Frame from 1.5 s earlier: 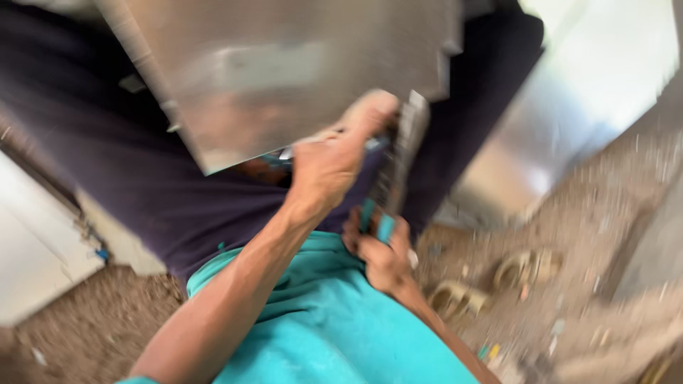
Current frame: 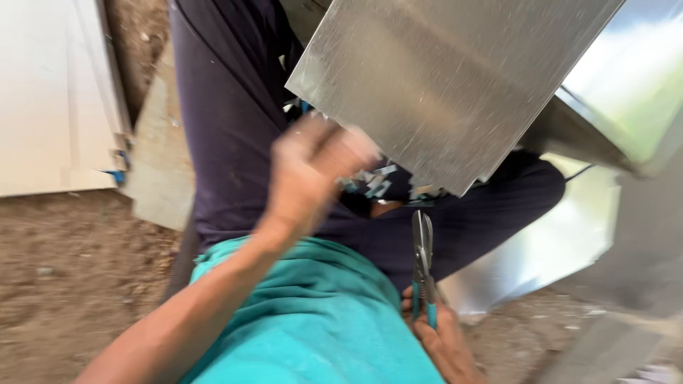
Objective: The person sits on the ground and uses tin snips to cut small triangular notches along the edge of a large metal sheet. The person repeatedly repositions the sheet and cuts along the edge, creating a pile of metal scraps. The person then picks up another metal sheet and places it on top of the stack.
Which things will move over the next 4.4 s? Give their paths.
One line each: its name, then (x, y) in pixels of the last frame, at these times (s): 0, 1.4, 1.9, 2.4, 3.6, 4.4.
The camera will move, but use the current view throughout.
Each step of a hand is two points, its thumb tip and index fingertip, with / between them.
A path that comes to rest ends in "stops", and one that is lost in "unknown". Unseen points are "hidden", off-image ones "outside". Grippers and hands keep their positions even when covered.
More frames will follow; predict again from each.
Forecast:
tin snips with teal handles: (424, 269) (397, 203) (427, 219) (420, 189) (437, 247) (423, 202)
large scratched metal sheet: (459, 69) (522, 41) outside (552, 30) (488, 33) (524, 104)
left hand: (361, 144)/(359, 134) (405, 51)/(405, 56) (442, 41)/(433, 56) (366, 118)/(361, 103) outside/(369, 44) (434, 139)/(432, 137)
right hand: (418, 320)/(406, 295) (425, 258)/(418, 254) (426, 270)/(418, 260) (442, 258)/(419, 234) (426, 300)/(422, 297) (405, 261)/(395, 241)

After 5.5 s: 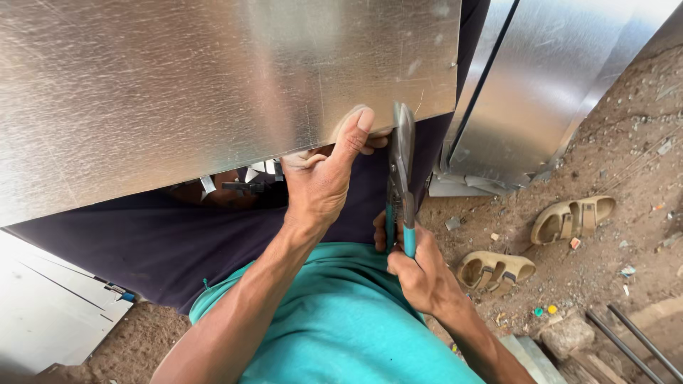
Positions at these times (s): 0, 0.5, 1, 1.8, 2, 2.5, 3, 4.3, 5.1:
tin snips with teal handles: (401, 179) (396, 181) (335, 218) (333, 215) (321, 215) (343, 203) (377, 171) (338, 176) (351, 193)
large scratched metal sheet: (219, 83) (209, 89) (253, 74) (264, 79) (260, 81) (246, 76) (143, 68) (78, 59) (89, 70)
left hand: (367, 124)/(367, 113) (355, 116)/(357, 107) (209, 226)/(204, 216) (198, 237)/(209, 233) (214, 237)/(221, 234) (223, 258)/(204, 225) (316, 111)/(317, 102) (285, 128)/(282, 120) (289, 136)/(269, 114)
right hand: (394, 260)/(379, 232) (392, 259)/(379, 247) (381, 282)/(348, 248) (363, 261)/(366, 259) (368, 271)/(346, 254) (387, 243)/(381, 235) (371, 254)/(350, 212) (347, 259)/(328, 214) (366, 260)/(355, 252)

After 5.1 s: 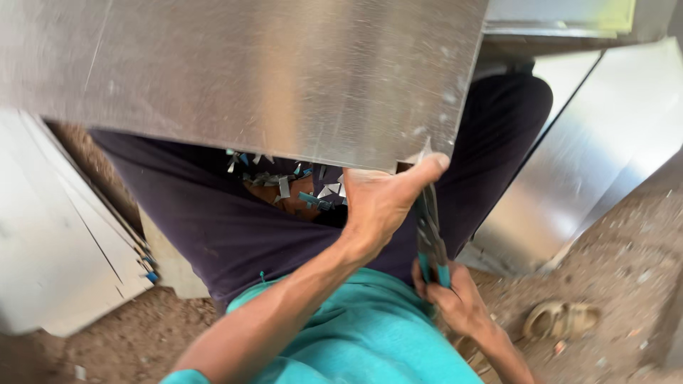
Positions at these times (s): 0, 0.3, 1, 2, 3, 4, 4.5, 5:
tin snips with teal handles: (429, 226) (433, 245) (424, 229) (408, 183) (426, 221) (441, 238) (446, 235) (435, 231)
large scratched metal sheet: (256, 66) (278, 71) (329, 45) (313, 60) outside (590, 167) stops
large metal sheet with white stains: (555, 13) (555, 13) (555, 13) (555, 13) (555, 13) (555, 13) (555, 13) outside
left hand: (442, 161)/(421, 140) (347, 183)/(328, 147) (321, 160)/(313, 164) (326, 188)/(294, 162) (296, 77)/(284, 75) outside outside (268, 36)/outside
right hand: (431, 289)/(418, 280) (447, 299)/(436, 295) (449, 278)/(442, 281) (462, 219)/(461, 219) (452, 271)/(458, 277) (455, 281)/(467, 262) (461, 277)/(467, 273) (454, 269)/(460, 258)

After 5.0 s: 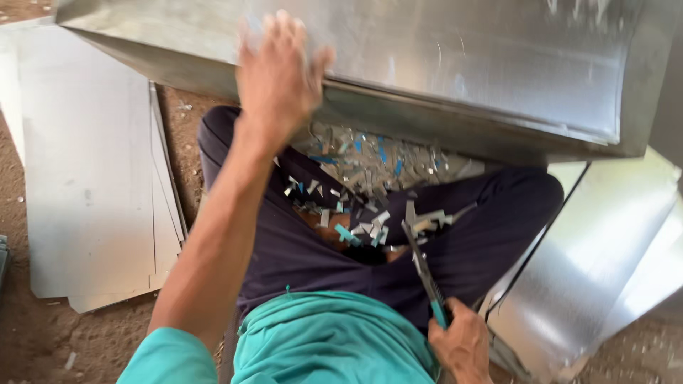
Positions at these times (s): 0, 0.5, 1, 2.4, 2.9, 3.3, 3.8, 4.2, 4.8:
tin snips with teal handles: (425, 275) (417, 269) (393, 240) (428, 265) (420, 242) (422, 249) (460, 257) (464, 253) (428, 260)
large metal sheet with white stains: (448, 53) (475, 79) (494, 111) (494, 144) (499, 175) (478, 168) (340, 117) (338, 121) (421, 142)
left hand: (346, 55)/(311, 10) (296, 142)/(296, 138) (306, 197)/(305, 184) (389, 166)/(393, 169) (385, 170)/(388, 172) (403, 110)/(397, 137) (480, 191)/(476, 188) (482, 194)/(477, 190) (394, 190)/(388, 161)
right hand: (435, 316)/(443, 310) (429, 317)/(425, 316) (425, 288)/(407, 270) (433, 325)/(419, 303) (429, 296)/(418, 289) (437, 303)/(424, 293) (431, 307)/(422, 283) (438, 300)/(427, 293) (445, 322)/(423, 290)

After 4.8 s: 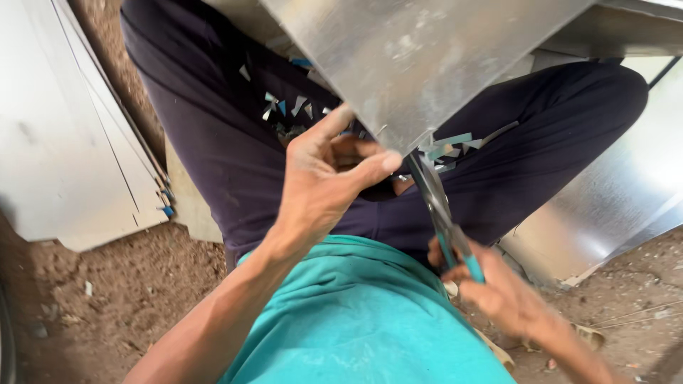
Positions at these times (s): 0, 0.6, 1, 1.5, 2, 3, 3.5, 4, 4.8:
tin snips with teal handles: (440, 217) (429, 192) (426, 187) (442, 211) (477, 214) (500, 177) (491, 212) (467, 202) (490, 203)
large metal sheet with white stains: (422, 48) (399, 62) (404, 68) (398, 52) (384, 19) (406, 21) outside outside outside
left hand: (391, 156)/(379, 112) (372, 153)/(354, 97) (373, 148)/(366, 100) (362, 138)/(342, 110) (378, 129)/(384, 86) (529, 125)/(518, 112) (520, 113)/(503, 107) (486, 131)/(476, 127) (458, 56)/(458, 72)
right hand: (463, 289)/(435, 250) (463, 259)/(433, 226) (454, 239)/(451, 241) (457, 265)/(456, 267) (458, 274)/(446, 269) (462, 242)/(452, 236) (468, 259)/(458, 255) (455, 250)/(447, 246) (449, 257)/(442, 244)

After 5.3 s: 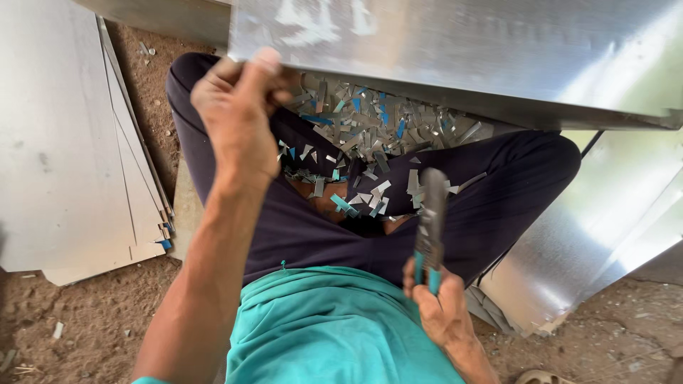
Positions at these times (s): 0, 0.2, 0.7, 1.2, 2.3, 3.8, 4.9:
tin snips with teal handles: (429, 233) (395, 220) (396, 216) (447, 221) (457, 221) (400, 208) (400, 210)
large metal sheet with white stains: (459, 45) (469, 63) (435, 76) (361, 91) (368, 103) (352, 87) (363, 94)
left hand: (278, 68)/(285, 74) (342, 146)/(341, 141) (341, 132)/(339, 148) (397, 150)/(405, 165) (453, 172)/(454, 162) (312, 178)/(304, 140) (344, 172)/(343, 145)
right hand: (417, 291)/(405, 274) (395, 287)/(378, 261) (397, 276)/(385, 266) (436, 280)/(428, 253) (428, 274)/(418, 247) (428, 277)/(400, 244) (407, 274)/(395, 249)

